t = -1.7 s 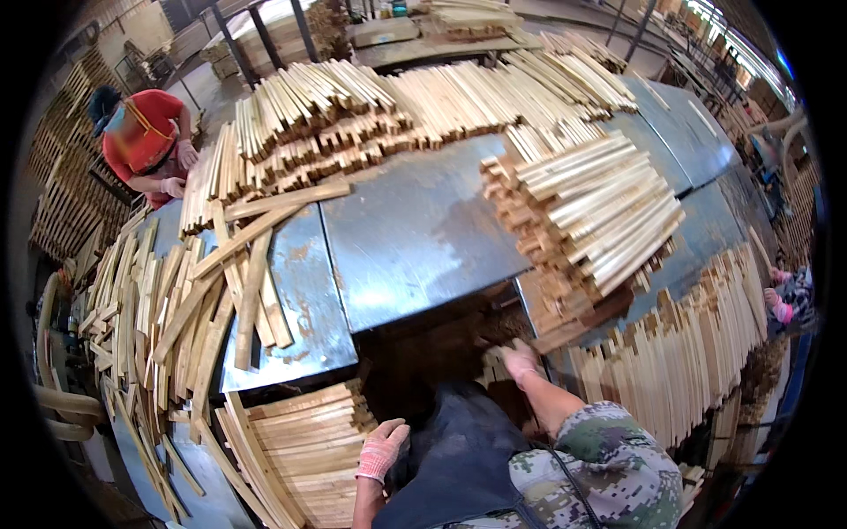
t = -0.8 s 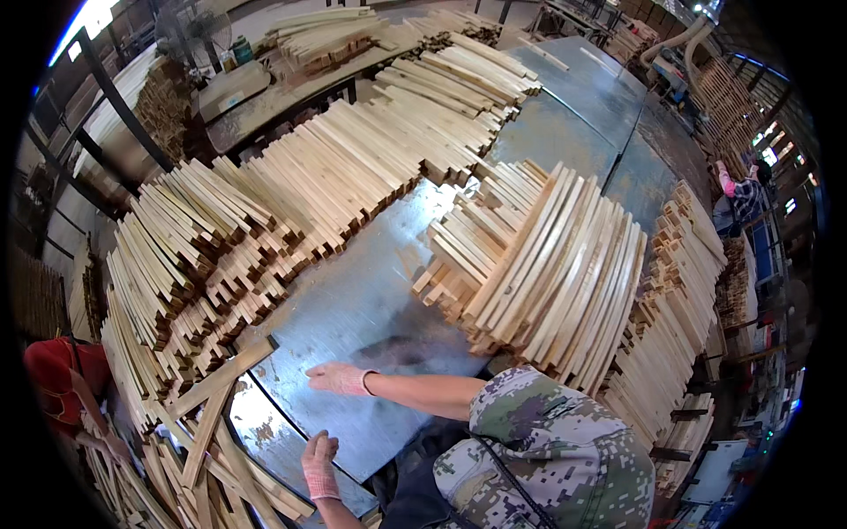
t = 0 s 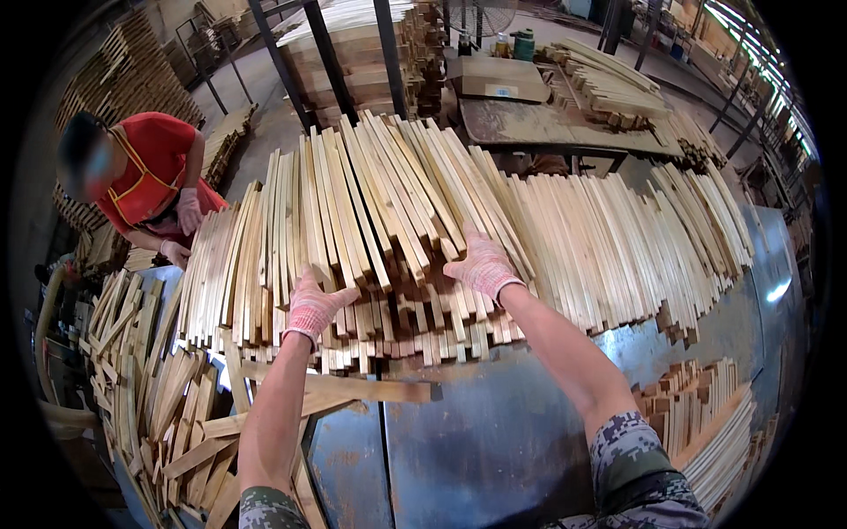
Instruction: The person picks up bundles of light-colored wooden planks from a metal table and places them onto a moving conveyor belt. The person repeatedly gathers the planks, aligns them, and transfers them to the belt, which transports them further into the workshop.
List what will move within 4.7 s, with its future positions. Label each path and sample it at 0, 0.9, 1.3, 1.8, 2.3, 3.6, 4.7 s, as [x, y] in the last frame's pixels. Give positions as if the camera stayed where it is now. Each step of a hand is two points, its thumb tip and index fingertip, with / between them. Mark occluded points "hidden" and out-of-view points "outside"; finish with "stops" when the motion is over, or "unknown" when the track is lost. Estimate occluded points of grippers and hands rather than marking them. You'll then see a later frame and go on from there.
bundle of pale wooden planks: [390, 196] [374, 267] [379, 278] [446, 355] [715, 413] [697, 443] [723, 464]
left hand: [353, 295]/[303, 263] [337, 346]/[315, 323] [341, 328]/[321, 301] [360, 431]/[344, 387] [675, 439]/[686, 377] [708, 447]/[705, 411] [728, 465]/[727, 438]
right hand: [452, 269]/[471, 225] [447, 350]/[462, 304] [415, 293]/[439, 269] [478, 425]/[525, 367] [687, 495]/[709, 466] [685, 487]/[689, 477] [736, 477]/[724, 480]

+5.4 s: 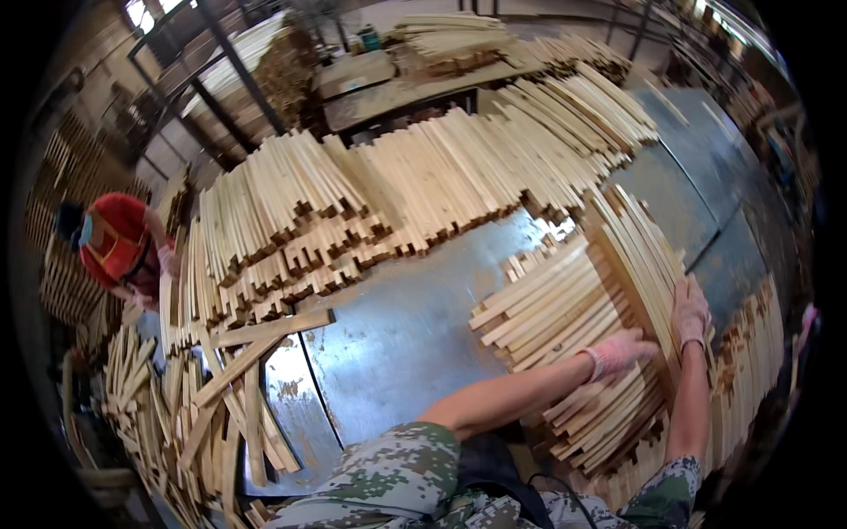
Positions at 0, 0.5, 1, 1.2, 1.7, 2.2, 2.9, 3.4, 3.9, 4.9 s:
wide bundle of pale wooden planks: [298, 175] [298, 175] [298, 175] [305, 192] [306, 195] [304, 206] [331, 269] [341, 269] [338, 318] [530, 270]
left hand: [653, 354]/[641, 343] [391, 314]/[393, 310] [286, 270]/[268, 273] [277, 252]/[258, 260] [277, 245]/[252, 260] [278, 261]/[255, 271] [270, 320]/[269, 323] [279, 289]/[265, 284] [281, 349]/[275, 336] [452, 406]/[407, 350]
right hand: [684, 283]/[693, 278] [512, 195]/[521, 169] [368, 222]/[385, 188] [353, 220]/[374, 184] [340, 218]/[351, 178] [346, 233]/[351, 195] [373, 308]/[389, 265] [368, 231]/[383, 249] [366, 314]/[384, 314] [662, 353]/[654, 314]

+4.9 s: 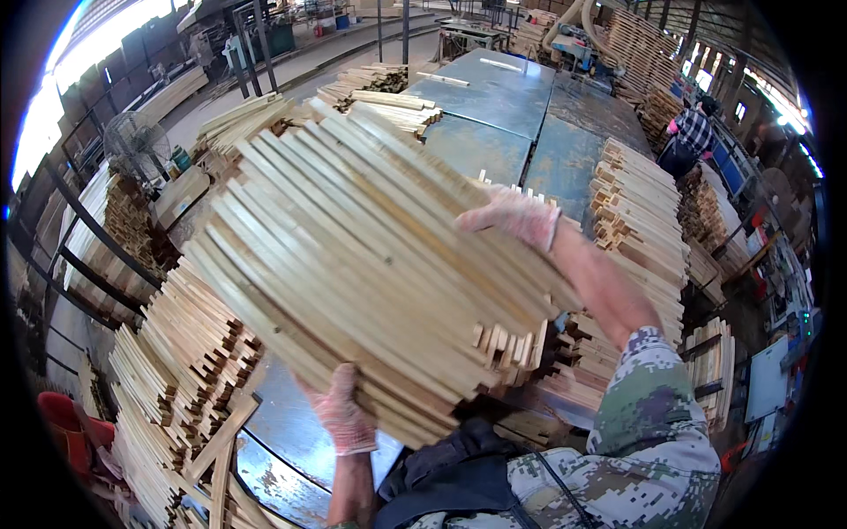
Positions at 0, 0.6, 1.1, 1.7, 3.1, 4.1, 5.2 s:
wide bundle of pale wooden planks: [371, 264] [460, 277] [455, 282] [456, 294] [457, 276] [426, 251] [426, 251]
handful of wooden planks: hidden hidden [491, 204] [493, 207] [568, 232] [527, 254] hidden
left hand: [346, 368]/[297, 355] [477, 360]/[428, 344] [468, 361]/[428, 345] [463, 368]/[428, 352] [446, 353]/[460, 295] [460, 340]/[460, 286] [169, 415]/[153, 432]
right hand: [462, 226]/[448, 213] [494, 215]/[509, 209] [501, 253]/[496, 199] [512, 240]/[496, 192] [562, 222]/[599, 196] [514, 236]/[555, 213] [174, 393]/[172, 367]

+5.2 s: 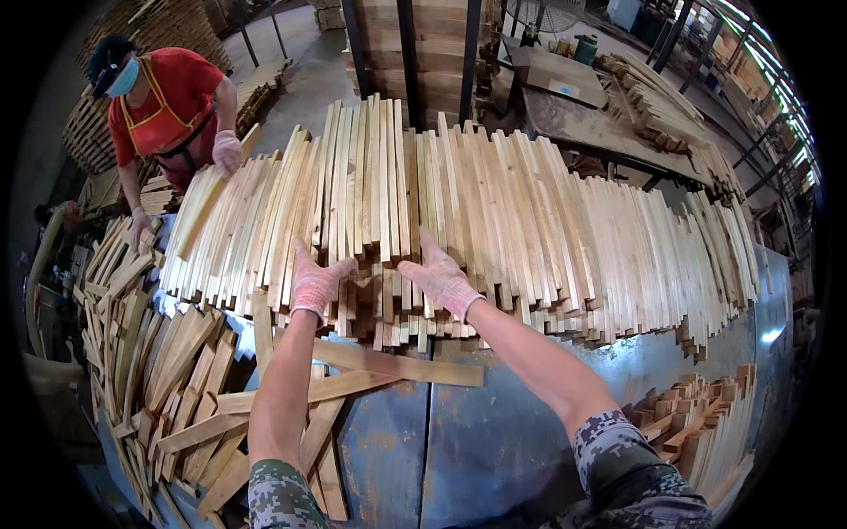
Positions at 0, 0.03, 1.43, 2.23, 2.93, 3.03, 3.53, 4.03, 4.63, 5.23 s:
narrow bundle of pale wooden planks: [364, 181] [366, 180] [511, 431] [716, 472] [715, 469] [714, 472] [720, 460] stops
left hand: [349, 261]/[296, 240] [348, 254]/[297, 236] [456, 480]/[444, 457] [714, 451]/[706, 448] [713, 477]/[713, 444] [709, 474]/[725, 429] outside/[533, 528] outside outside outside
right hand: [403, 266]/[427, 229] [400, 260]/[424, 223] [512, 472]/[541, 433] [703, 510]/[701, 506] unknown

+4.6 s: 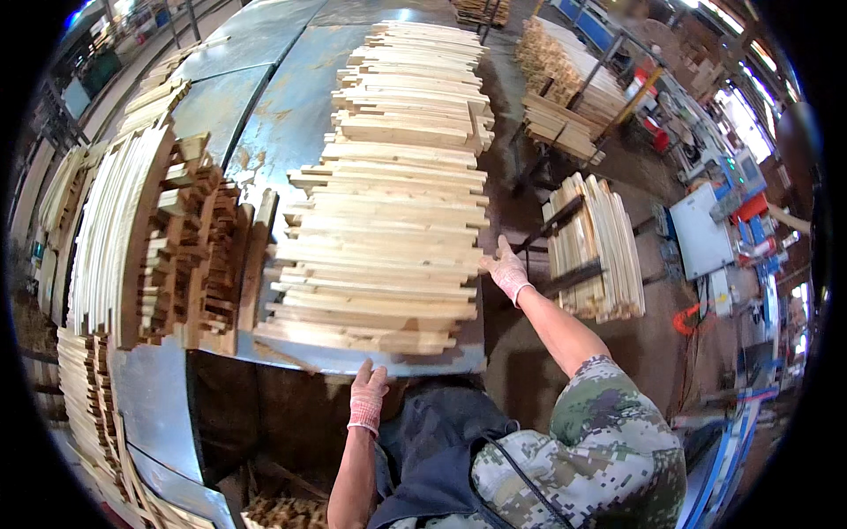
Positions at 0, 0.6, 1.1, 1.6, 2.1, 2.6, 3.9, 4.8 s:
broad layer of pale wooden planks: [377, 258] [390, 247] [371, 283] [366, 284] [391, 311] [388, 511] outside outside
left hand: [380, 368]/[370, 360] [417, 318]/[383, 326] [372, 325]/[338, 344] [384, 317]/[344, 343] [418, 350]/[377, 374] outside outside [667, 521]/[673, 516]
right hand: [480, 259]/[502, 236] [478, 204]/[485, 198] [409, 219]/[411, 219] [390, 213]/[394, 211] [406, 236]/[408, 240] [357, 459]/[364, 440] outside outside

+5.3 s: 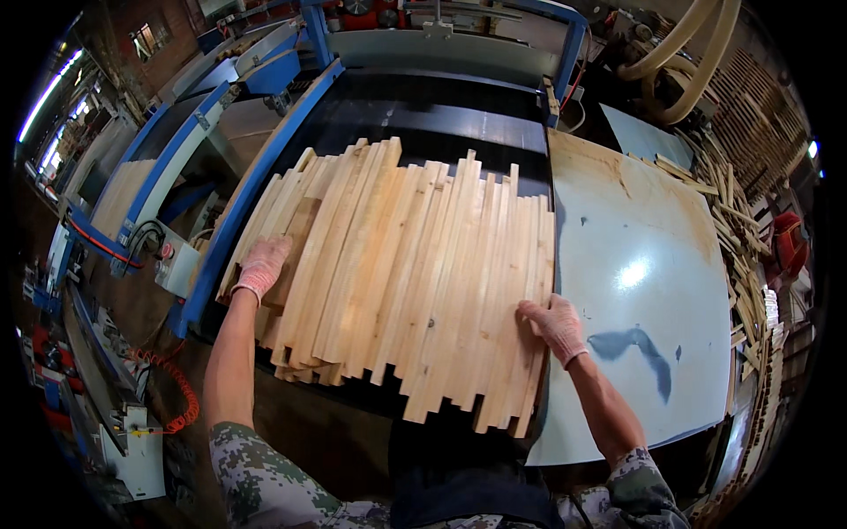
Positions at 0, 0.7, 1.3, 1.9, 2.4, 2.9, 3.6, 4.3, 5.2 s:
broad layer of pale wooden planks: [463, 291] [442, 285] [436, 272] stops
small stack of wooden planks: [318, 258] [298, 236] [281, 235] stops
small bunch of wooden planks: hidden [337, 247] [322, 243] [349, 249] [560, 309] [553, 305] [552, 296] [605, 323] [607, 347]
left hand: [294, 245]/[277, 232] [329, 260]/[292, 214] [311, 254]/[284, 223] [323, 279]/[317, 232] [554, 339]/[535, 305] [543, 269]/[518, 248] [536, 315]/[527, 284] [295, 280]/[258, 258] [210, 303]/[200, 282]
right hand: [526, 306]/[536, 316] [494, 302]/[517, 286] [323, 254]/[345, 224] [351, 279]/[375, 265] [573, 335]/[583, 313] [571, 328]/[576, 316] [553, 285]/[578, 261] [600, 307]/[624, 270] [556, 314]/[576, 293]

